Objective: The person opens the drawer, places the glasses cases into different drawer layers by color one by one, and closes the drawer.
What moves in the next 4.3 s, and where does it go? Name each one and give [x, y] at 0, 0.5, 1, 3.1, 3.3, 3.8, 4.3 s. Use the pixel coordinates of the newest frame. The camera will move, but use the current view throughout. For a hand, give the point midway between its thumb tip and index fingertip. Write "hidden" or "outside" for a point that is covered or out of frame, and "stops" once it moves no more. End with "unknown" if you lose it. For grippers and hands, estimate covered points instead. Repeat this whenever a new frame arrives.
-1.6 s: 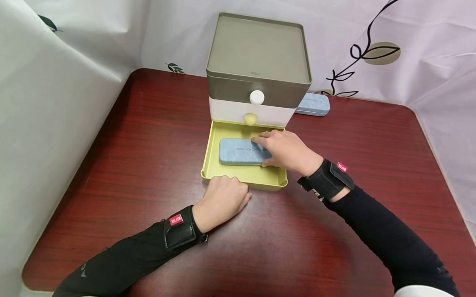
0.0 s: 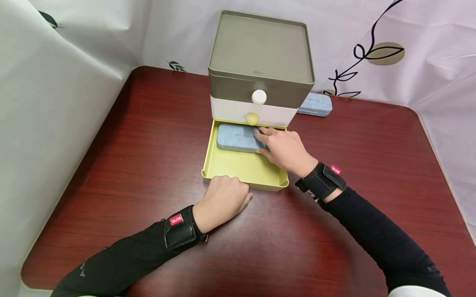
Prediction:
right hand: [253, 143] [253, 141] [254, 139] [294, 113] [297, 110] [300, 104] [298, 99]

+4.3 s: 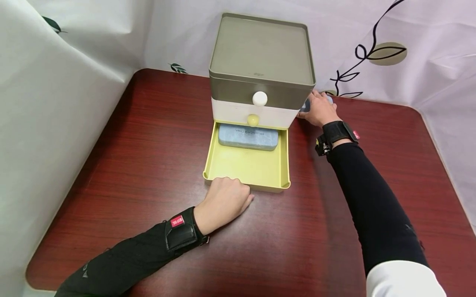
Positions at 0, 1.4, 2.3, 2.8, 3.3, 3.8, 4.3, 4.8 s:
light blue glasses case: [309, 104] [309, 111] [310, 113] [312, 117] [315, 121] [319, 127] [321, 133] [320, 137]
right hand: [300, 100] [303, 109] [298, 110] [301, 114] [304, 119] [306, 126] [310, 133] [307, 138]

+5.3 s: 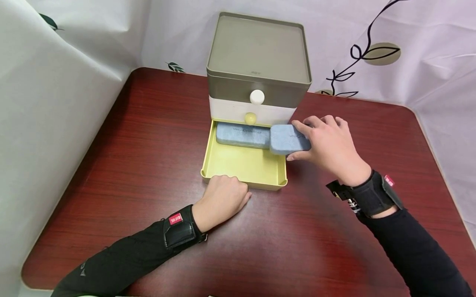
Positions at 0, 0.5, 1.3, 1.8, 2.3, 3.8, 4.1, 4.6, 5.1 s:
light blue glasses case: [303, 139] [278, 141] [253, 145] [241, 149] [244, 155] [247, 159] [247, 159] [248, 153] [249, 144]
yellow-green plastic drawer: [245, 156] [245, 156] [245, 156] [245, 156] [245, 156] [245, 156] [245, 155] [245, 149] [247, 142]
left hand: [238, 198] [239, 198] [239, 198] [239, 198] [240, 198] [238, 199] [239, 198] [240, 189] [240, 178]
right hand: [290, 142] [266, 145] [239, 150] [232, 155] [234, 160] [270, 142] [278, 139] stops

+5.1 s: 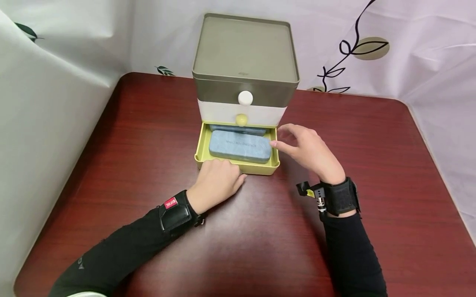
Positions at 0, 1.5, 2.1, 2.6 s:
light blue glasses case: [240, 145] [242, 133] hidden hidden
yellow-green plastic drawer: [238, 144] [240, 137] [240, 134] [240, 132]
left hand: [233, 180] [237, 157] [237, 148] [237, 143]

